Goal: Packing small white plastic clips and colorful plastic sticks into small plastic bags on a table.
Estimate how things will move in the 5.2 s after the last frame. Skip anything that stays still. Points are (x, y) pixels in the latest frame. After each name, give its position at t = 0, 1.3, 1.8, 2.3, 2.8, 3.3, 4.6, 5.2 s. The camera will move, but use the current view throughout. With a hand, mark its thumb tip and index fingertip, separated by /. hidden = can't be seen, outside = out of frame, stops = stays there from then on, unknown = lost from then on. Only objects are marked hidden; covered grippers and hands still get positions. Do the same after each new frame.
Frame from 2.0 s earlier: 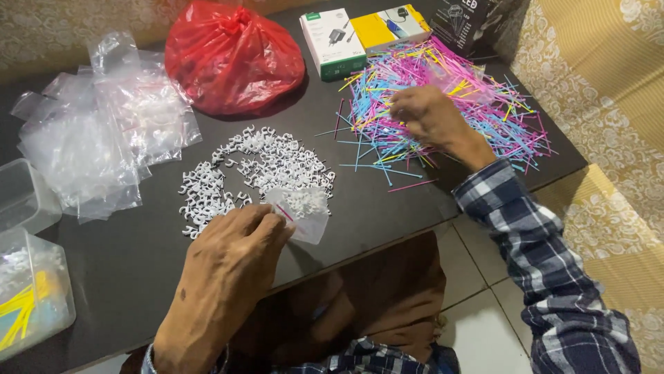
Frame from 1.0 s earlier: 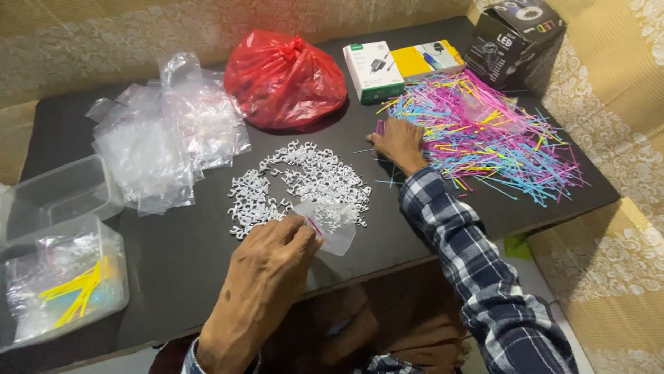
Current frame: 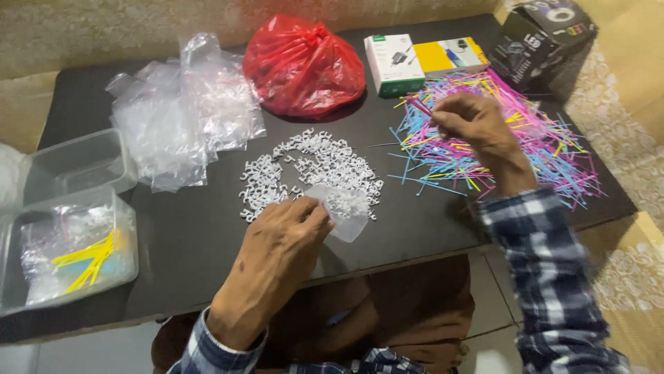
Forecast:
small clear zip bag: (340, 211) (357, 205) (385, 196) (395, 197) (389, 201) (382, 203) (376, 207) (377, 210)
pink plastic sticks: (423, 108) hidden (385, 202) (387, 207) (383, 210) (376, 212) (372, 216) (373, 219)
left hand: (312, 223)/(319, 235) (337, 215)/(344, 221) (365, 210)/(366, 214) (367, 209)/(374, 215) (363, 214)/(364, 222) (353, 215)/(355, 227) (348, 222)/(350, 230) (340, 227)/(350, 234)
right hand: (434, 117)/(435, 116) (379, 225)/(366, 216) (423, 181)/(387, 183) (474, 170)/(444, 148) (460, 155)/(455, 151) (461, 145)/(459, 144) (459, 147)/(457, 146) (442, 143)/(437, 147)

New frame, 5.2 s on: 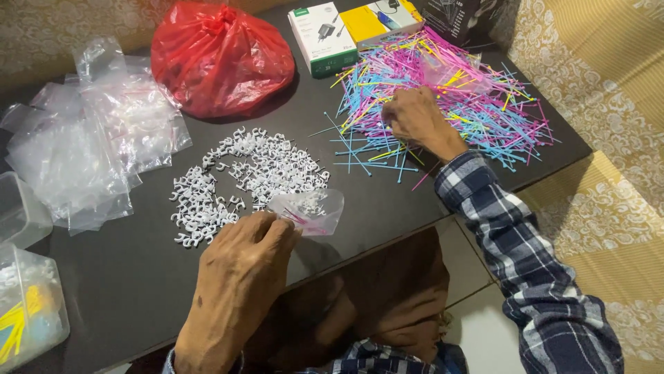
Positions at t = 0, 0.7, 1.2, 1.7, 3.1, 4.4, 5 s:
small clear zip bag: (310, 212) (314, 211) (303, 212) (293, 216) (280, 201) (272, 203) (282, 201)
pink plastic sticks: (308, 223) (311, 222) (301, 224) (292, 228) (286, 219) (274, 222) (283, 223)
pink plastic sticks: hidden hidden (410, 117) hidden (398, 86) (336, 136) (313, 155)
left hand: (272, 239)/(282, 246) (278, 235)/(289, 238) (269, 237)/(275, 246) (273, 233)/(264, 251) (271, 209)/(253, 227) (260, 203)/(251, 206) (270, 208)/(265, 211)
right hand: (389, 116)/(385, 121) (389, 121)/(387, 118) (412, 113)/(399, 107) (397, 125)/(395, 119) (388, 104)/(385, 102) (329, 137)/(332, 133) (305, 159)/(304, 151)

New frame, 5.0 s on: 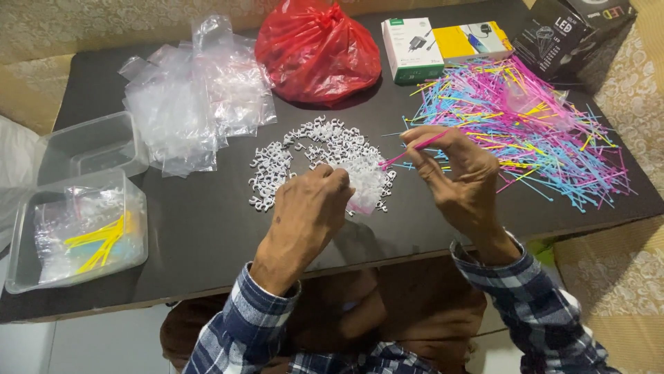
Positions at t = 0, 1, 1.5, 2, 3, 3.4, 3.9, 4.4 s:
small clear zip bag: (361, 188) (368, 194) stops
pink plastic sticks: (414, 150) (367, 202) stops
left hand: (349, 192)/(343, 194) (351, 203)/(338, 212) (356, 202)/(344, 211) (357, 204)/(346, 216) (354, 208)/(346, 217) stops
right hand: (404, 152)/(408, 144) (466, 148)/(466, 142) (472, 140)/(468, 137) (450, 146)/(446, 132) (471, 155)/(461, 150) (456, 178)/(453, 172) (471, 170)/(461, 170) (466, 156)/(464, 160)

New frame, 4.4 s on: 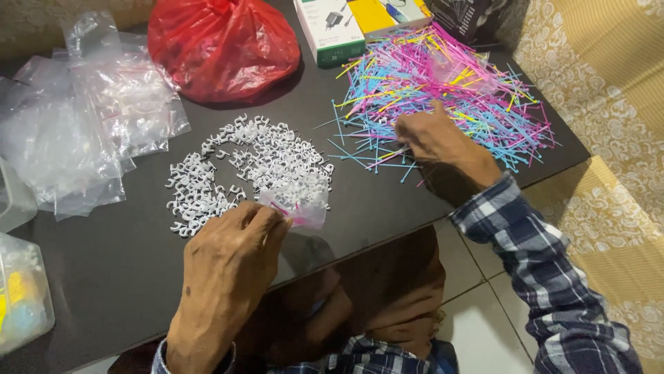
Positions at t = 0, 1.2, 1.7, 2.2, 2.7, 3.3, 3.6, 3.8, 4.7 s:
small clear zip bag: (297, 206) (297, 206) (294, 208) (289, 207) (284, 207) (281, 205) (279, 197) (288, 193) (316, 199)
pink plastic sticks: (299, 215) (299, 214) (297, 216) (291, 214) (286, 214) (283, 214) hidden hidden hidden
pink plastic sticks: hidden hidden hidden hidden hidden hidden hidden (353, 140) (309, 194)
left hand: (280, 217)/(273, 230) (277, 214)/(272, 233) (277, 216)/(270, 230) (276, 219)/(266, 230) (266, 218)/(255, 236) (260, 219)/(253, 229) (270, 205)/(253, 226) (275, 196)/(259, 215) (294, 187)/(289, 199)
right hand: (403, 133)/(402, 137) (411, 123)/(412, 120) (412, 115)/(414, 115) (444, 116)/(445, 114) (437, 113)/(448, 132) (423, 123)/(417, 128) (427, 122)/(418, 109) (391, 141)/(369, 124) (310, 163)/(313, 172)

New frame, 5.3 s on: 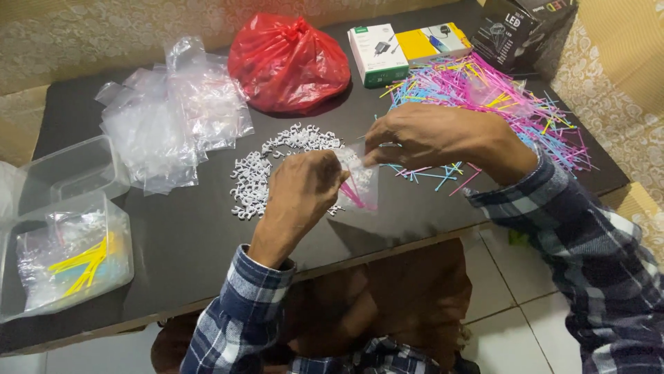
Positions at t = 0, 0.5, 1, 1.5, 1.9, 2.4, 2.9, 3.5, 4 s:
pink plastic sticks: hidden hidden hidden hidden hidden hidden (475, 116) (465, 119) (458, 126)
left hand: (343, 175)/(338, 178) (346, 189)/(341, 192) (354, 196)/(344, 200) (352, 199)/(345, 202) stops
right hand: (365, 161)/(368, 166) (445, 133)/(433, 130) (451, 133)/(448, 134) (482, 133)/(461, 129) (463, 147)/(458, 153) (473, 121)/(466, 121) (473, 114)/(475, 109) (460, 122)/(458, 115) (477, 105)/(456, 120)

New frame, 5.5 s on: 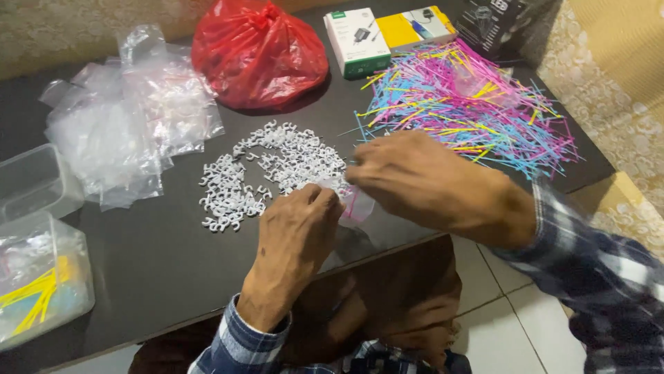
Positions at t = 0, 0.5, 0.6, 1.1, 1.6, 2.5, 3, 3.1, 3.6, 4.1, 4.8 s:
small clear zip bag: (351, 202) (356, 199) (359, 199) (353, 197) (354, 196) (342, 198) (341, 201) (339, 200) (339, 198) (340, 194) (332, 201)
pink plastic sticks: hidden (366, 176) (365, 181) (349, 210) hidden hidden hidden hidden hidden hidden hidden
left hand: (329, 203)/(323, 216) (332, 202)/(324, 218) (337, 203)/(329, 216) (338, 203)/(324, 216) (339, 203)/(328, 211) (330, 208)/(319, 213) (327, 208)/(317, 217) (326, 208)/(315, 218) (327, 206)/(314, 217) (326, 203)/(314, 210) (320, 208)/(308, 218)
right hand: (364, 190)/(362, 189) (409, 145)/(388, 160) (417, 163)/(414, 168) (426, 148)/(425, 147) (462, 154)/(463, 158) (459, 130)/(460, 122) (463, 131)/(457, 128) (457, 138)/(451, 136) (458, 132)/(453, 131) (451, 124)/(450, 125) (447, 131)/(452, 129)

